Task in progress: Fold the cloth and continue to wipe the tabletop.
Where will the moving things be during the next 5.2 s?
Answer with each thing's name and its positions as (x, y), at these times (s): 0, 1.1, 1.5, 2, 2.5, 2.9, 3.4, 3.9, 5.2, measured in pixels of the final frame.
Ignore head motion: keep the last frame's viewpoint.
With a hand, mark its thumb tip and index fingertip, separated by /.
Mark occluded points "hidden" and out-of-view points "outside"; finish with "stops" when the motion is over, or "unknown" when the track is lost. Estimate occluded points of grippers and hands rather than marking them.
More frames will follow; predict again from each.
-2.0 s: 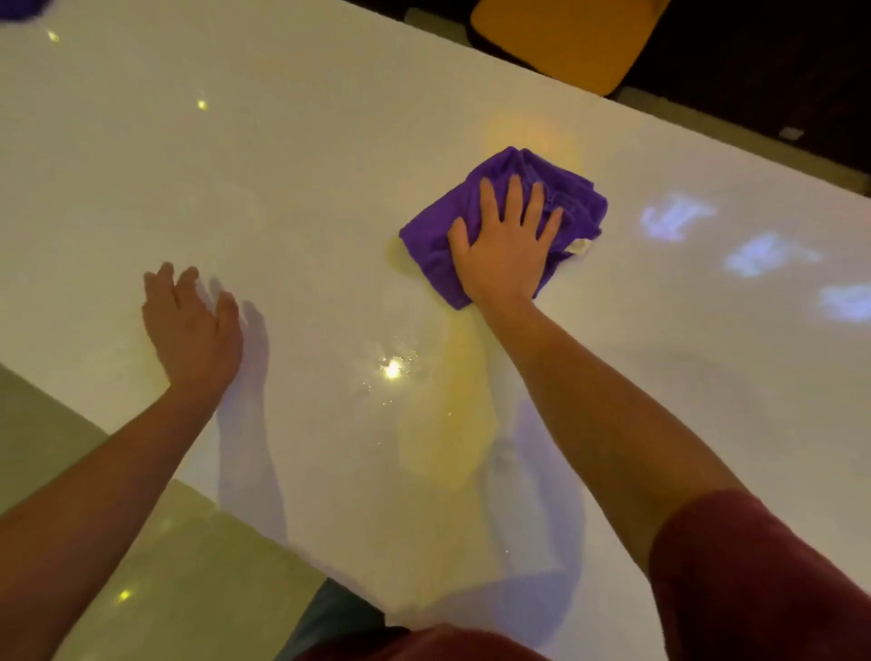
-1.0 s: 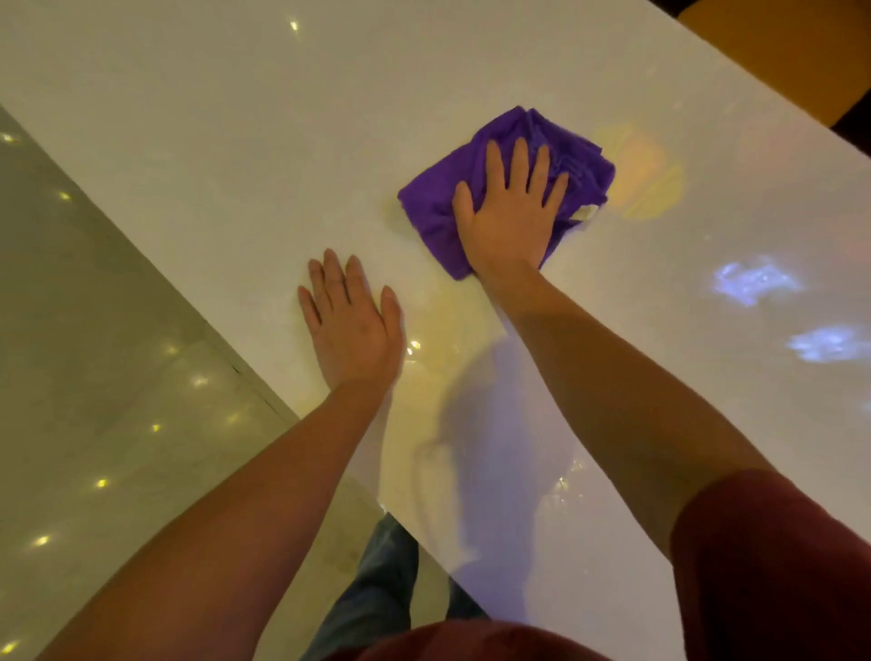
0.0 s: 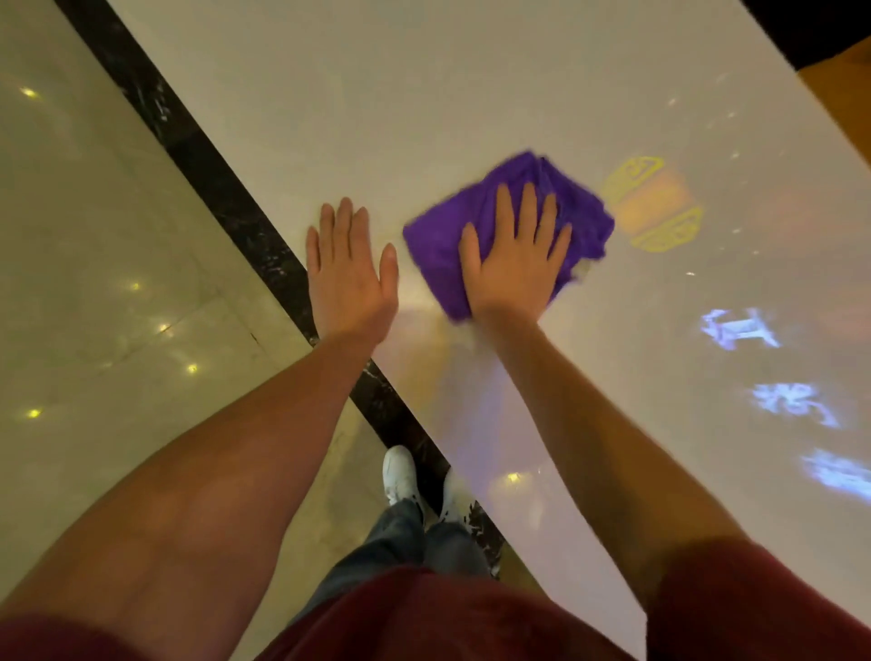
purple cloth with white tag: (509, 234) (475, 228) (481, 95) outside (346, 36) outside (310, 134) outside (642, 170)
left hand: (384, 245)/(354, 208) (409, 273)/(374, 222) (245, 32)/outside outside outside outside outside outside (406, 40)/(372, 6)
right hand: (476, 230)/(512, 197) (433, 231)/(466, 198) (448, 88)/(483, 65) outside (309, 34)/(348, 14) outside (276, 135)/(313, 111) outside (608, 163)/(641, 144)

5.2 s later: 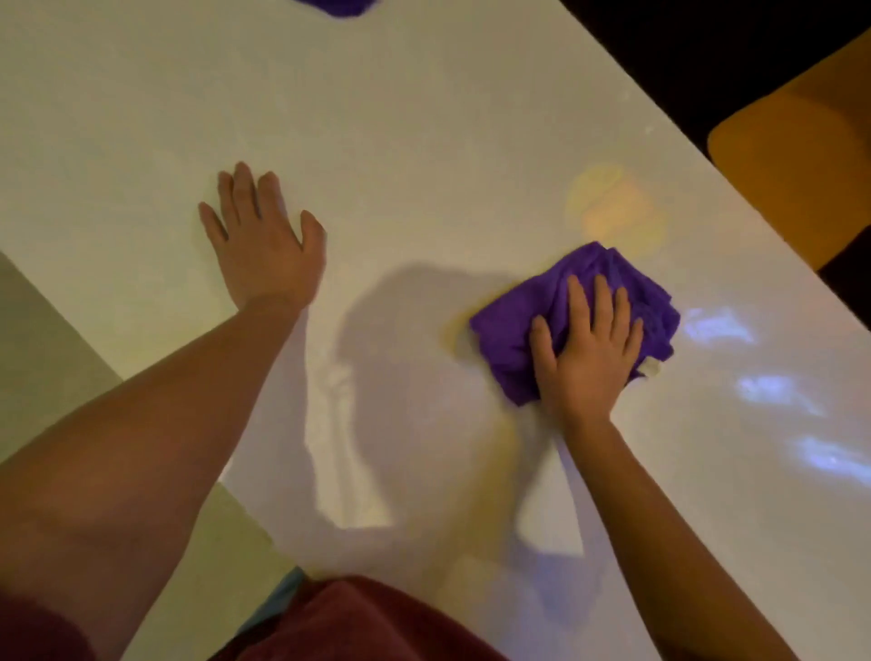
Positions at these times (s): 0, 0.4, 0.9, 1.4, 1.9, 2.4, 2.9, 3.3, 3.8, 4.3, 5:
purple cloth with white tag: (576, 322) (430, 360) (342, 347) (346, 409) (500, 542) (637, 418) (536, 639) outside outside outside outside
left hand: (303, 215)/(263, 179) (213, 299)/(199, 271) (189, 367)/(179, 332) (183, 369)/(167, 334) (386, 545)/(367, 502) (408, 535)/(370, 492) (422, 542)/(379, 496) (468, 640)/(460, 602) outside/(706, 633) outside/(710, 636) outside
right hand: (538, 320)/(573, 286) (394, 364)/(427, 319) (296, 356)/(334, 305) (308, 423)/(337, 368) (450, 547)/(472, 490) (606, 423)/(635, 376) (496, 655)/(510, 590) outside (870, 640)/outside outside outside

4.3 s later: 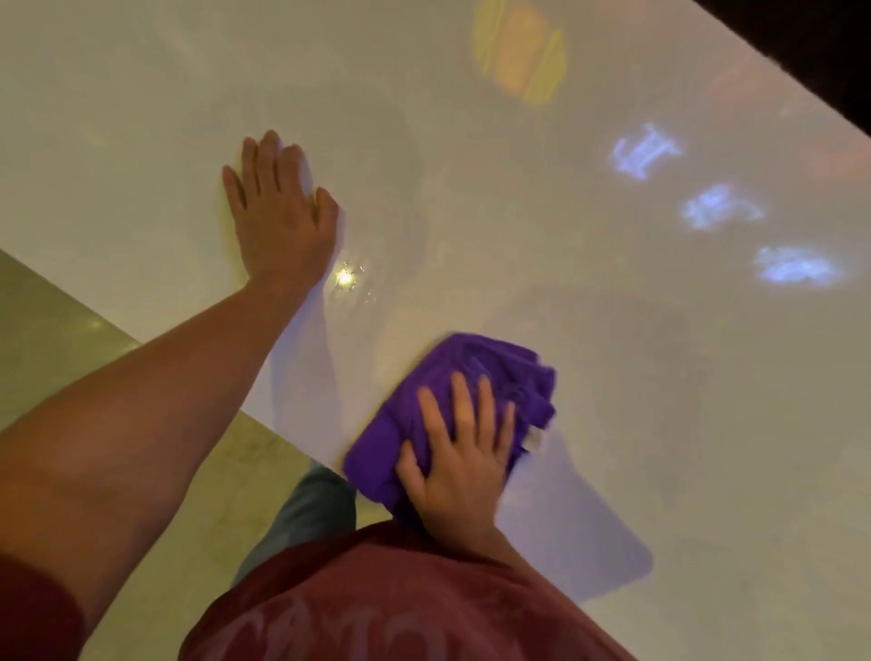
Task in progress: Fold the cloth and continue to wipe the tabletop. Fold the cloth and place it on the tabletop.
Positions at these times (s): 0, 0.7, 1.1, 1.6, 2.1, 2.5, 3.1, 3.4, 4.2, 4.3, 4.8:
purple cloth with white tag: (453, 423) (478, 336) (313, 333) outside outside outside outside outside outside outside outside
left hand: (313, 192)/(286, 152) (312, 207)/(289, 176) (164, 340)/(160, 315) outside outside unknown
right hand: (409, 438)/(425, 388) (456, 330)/(483, 310) (276, 312)/(304, 277) outside outside outside outside outside outside outside outside

